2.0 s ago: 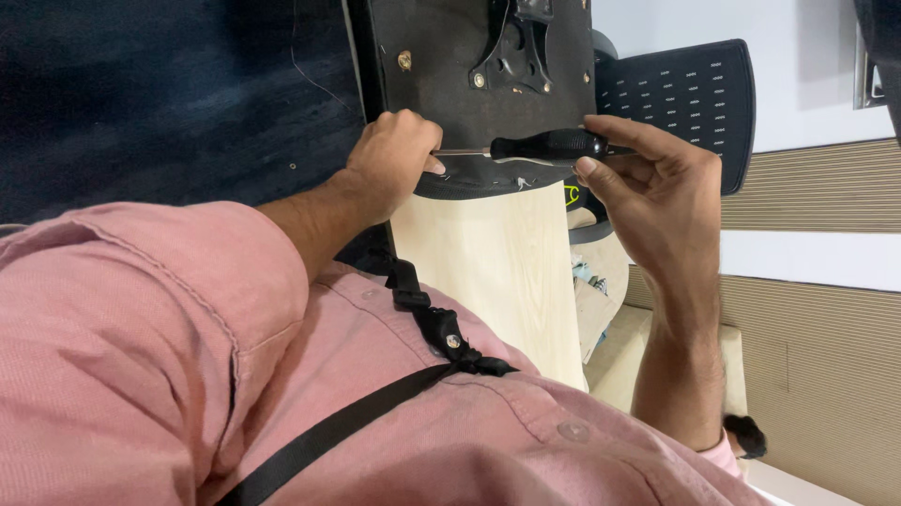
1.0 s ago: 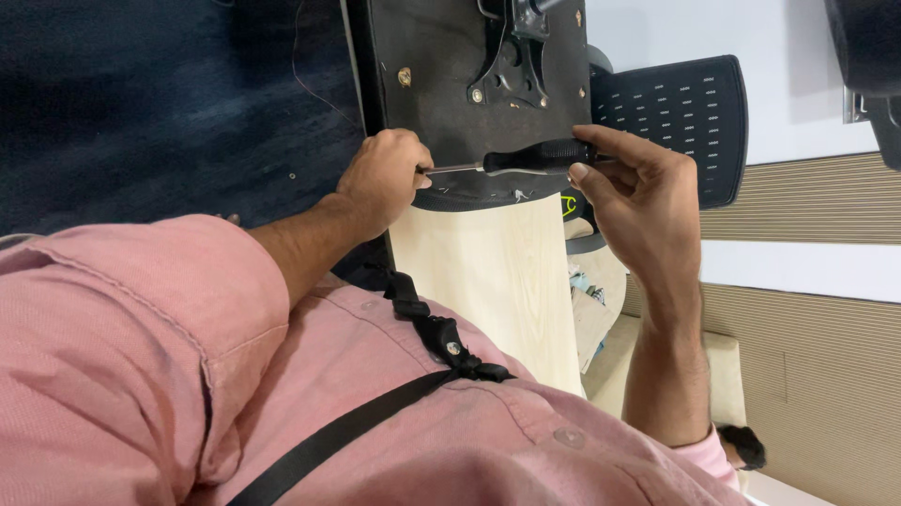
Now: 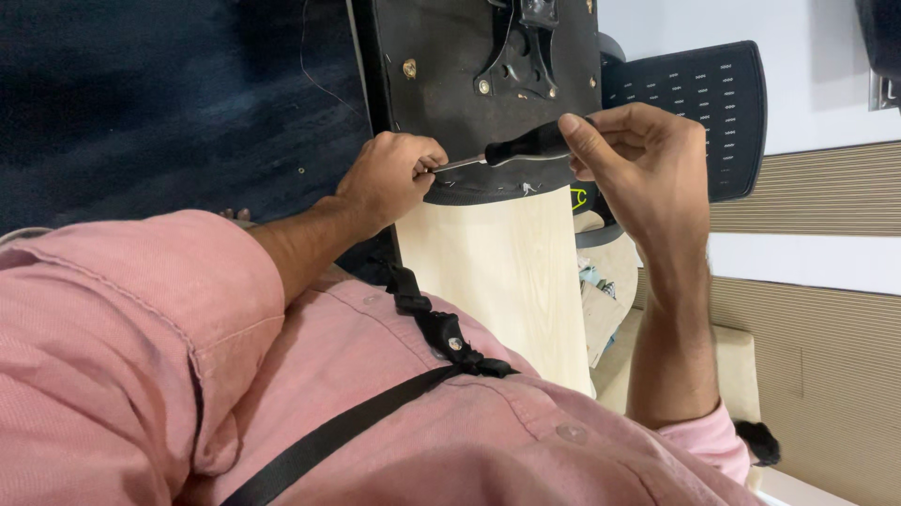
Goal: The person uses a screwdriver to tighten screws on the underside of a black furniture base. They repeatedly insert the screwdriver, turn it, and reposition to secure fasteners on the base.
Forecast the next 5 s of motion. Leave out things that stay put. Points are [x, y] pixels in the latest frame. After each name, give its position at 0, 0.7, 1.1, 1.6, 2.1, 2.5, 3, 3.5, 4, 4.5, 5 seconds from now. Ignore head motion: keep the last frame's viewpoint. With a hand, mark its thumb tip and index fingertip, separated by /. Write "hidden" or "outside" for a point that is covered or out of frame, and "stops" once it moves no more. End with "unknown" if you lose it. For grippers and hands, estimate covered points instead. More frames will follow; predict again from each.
black-handled screwdriver: [514, 148] [509, 165] [489, 192] [490, 178] [499, 150] [507, 144] [507, 138] [510, 144] stops
right hand: [567, 125]/[585, 133] [574, 145]/[568, 128] [527, 177]/[502, 147] [519, 210]/[513, 165] [536, 171]/[530, 144] [550, 118]/[570, 120] [547, 133]/[568, 106] [553, 151]/[561, 108] [558, 161]/[563, 118] [553, 146]/[563, 111] [550, 155]/[565, 115]

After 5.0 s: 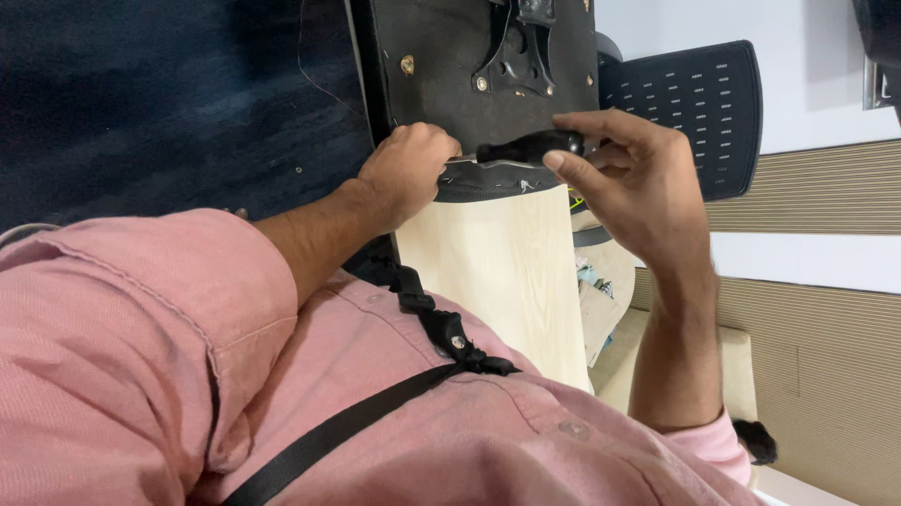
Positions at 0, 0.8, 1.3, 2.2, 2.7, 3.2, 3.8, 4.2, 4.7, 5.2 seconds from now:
black-handled screwdriver: [511, 150] [505, 144] [509, 143] [531, 112] [472, 111] [471, 115] [480, 84] [474, 91] [467, 70] [481, 67]
left hand: [434, 173]/[447, 164] [433, 173]/[445, 168] [446, 174]/[446, 171] [437, 170]/[446, 160] [420, 162]/[446, 152] [415, 176]/[443, 160] [414, 196]/[437, 170] [410, 203]/[433, 171] [409, 203]/[445, 147] [406, 208]/[446, 140]
right hand: [549, 158]/[563, 118] [547, 157]/[554, 100] [526, 145]/[544, 106] [543, 96]/[544, 90] [473, 89]/[488, 96] [478, 77]/[499, 87] [480, 76]/[495, 66] [456, 117]/[461, 122] [458, 108]/[456, 110] [463, 98]/[463, 99]

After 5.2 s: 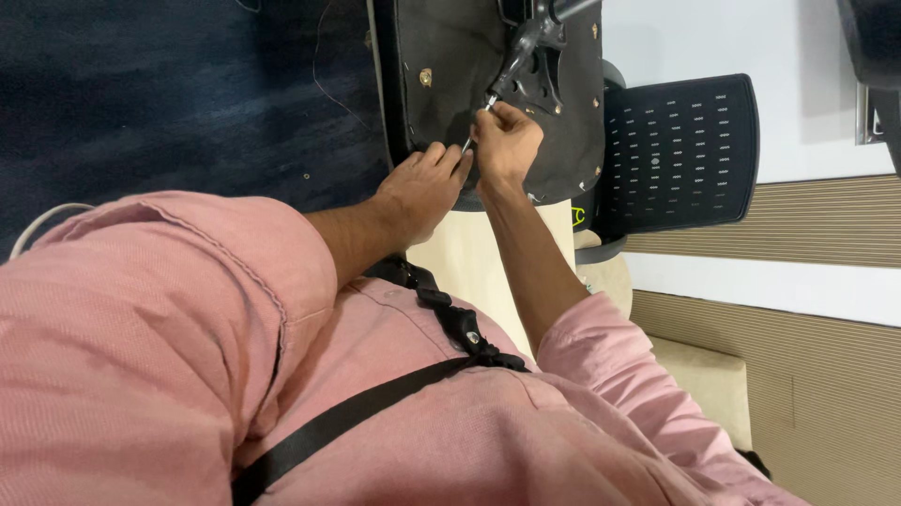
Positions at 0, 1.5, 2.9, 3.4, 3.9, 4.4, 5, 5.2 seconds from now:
right hand: [480, 112]/[480, 113] [471, 96]/[471, 111] [469, 100]/[469, 115] [466, 101]/[466, 116] [465, 100]/[465, 117] [466, 101]/[465, 117] [467, 109]/[480, 96] [470, 121]/[477, 112]

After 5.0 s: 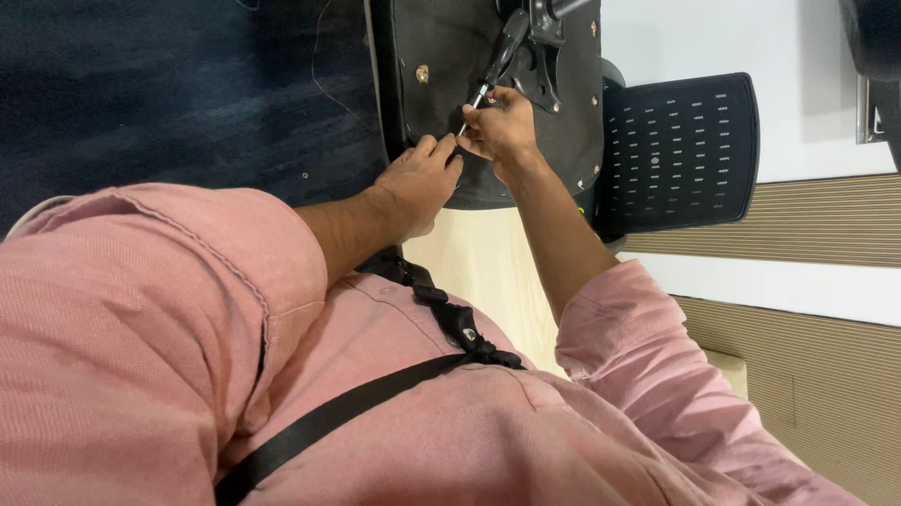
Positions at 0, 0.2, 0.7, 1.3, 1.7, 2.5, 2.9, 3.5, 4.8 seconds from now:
black-handled screwdriver: [493, 74] [489, 88] [542, 137] [521, 147] [524, 148] [521, 143] [507, 148] [511, 155] [538, 168]
left hand: [421, 218]/[452, 159] [431, 209]/[464, 154] [440, 170]/[448, 163] [438, 172]/[451, 168] [439, 174]/[444, 175] [446, 180]/[441, 173] [442, 173]/[438, 170] [463, 177]/[453, 171] [519, 186]/[527, 164]
right hand: [467, 110]/[480, 97] [470, 122]/[477, 113] [489, 149]/[518, 123] [472, 163]/[499, 134] [473, 164]/[499, 138] [470, 161]/[499, 136] [461, 158]/[518, 106] [534, 126]/[543, 112] [561, 174]/[555, 146]

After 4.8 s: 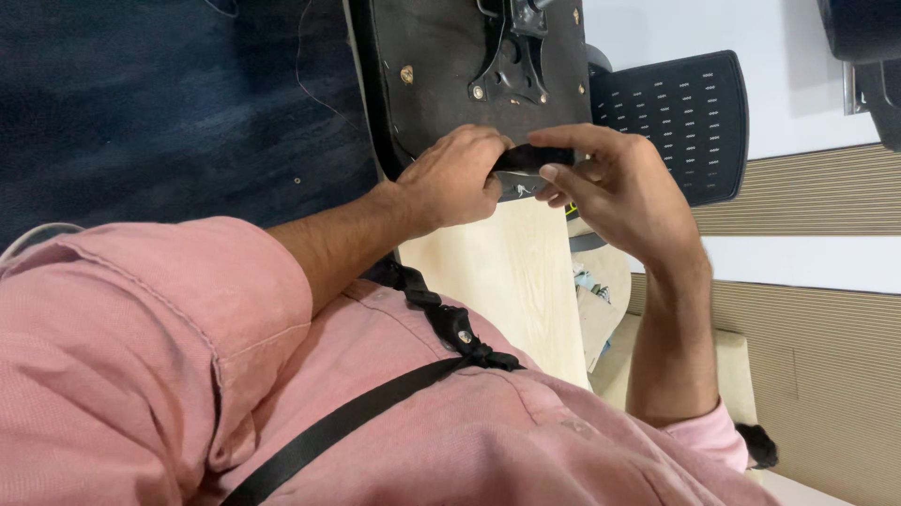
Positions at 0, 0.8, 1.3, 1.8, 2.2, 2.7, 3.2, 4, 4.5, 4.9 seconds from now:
left hand: [498, 179]/[506, 155] [511, 185]/[523, 160] [511, 184]/[530, 134] [521, 180]/[526, 147] [521, 187]/[522, 156] [518, 183]/[514, 157] [513, 181]/[517, 152] [519, 186]/[508, 160] [511, 192]/[511, 164] [511, 185]/[509, 168]
right hand: [537, 166]/[532, 135] [532, 161]/[540, 121] [537, 169]/[534, 142] [544, 149]/[560, 135] [549, 162]/[561, 149] [552, 135]/[557, 143] [537, 161]/[553, 124] [551, 139]/[565, 145] [550, 167]/[560, 142] [533, 188]/[531, 135]

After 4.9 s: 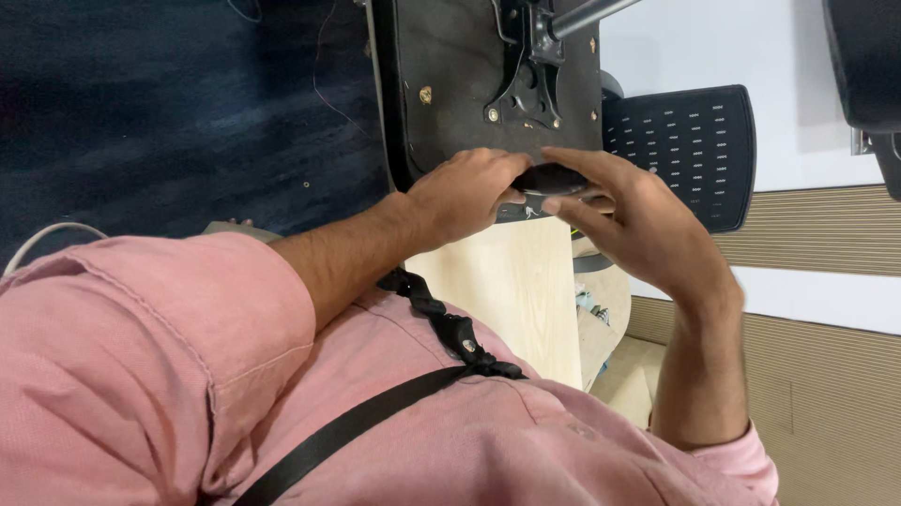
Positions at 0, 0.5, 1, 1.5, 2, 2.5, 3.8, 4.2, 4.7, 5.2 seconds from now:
black-handled screwdriver: [529, 180] [521, 173] [507, 179] [502, 173] [506, 175] [503, 189] [515, 178] stops
left hand: [526, 197]/[523, 180] [451, 193]/[450, 187] [415, 213]/[439, 185] [414, 210]/[434, 187] [445, 201]/[440, 187] [426, 206]/[443, 196] [452, 201]/[438, 195] [446, 201]/[440, 195] [445, 200]/[437, 193] [414, 207]/[434, 193]
right hand: [549, 203]/[549, 150] [550, 159]/[569, 191] [542, 210]/[523, 170] [523, 192]/[518, 151] [528, 152]/[542, 155] [521, 221]/[515, 174] [529, 196]/[531, 173] [516, 193]/[525, 138] [550, 185]/[538, 154] [542, 162]/[555, 138]

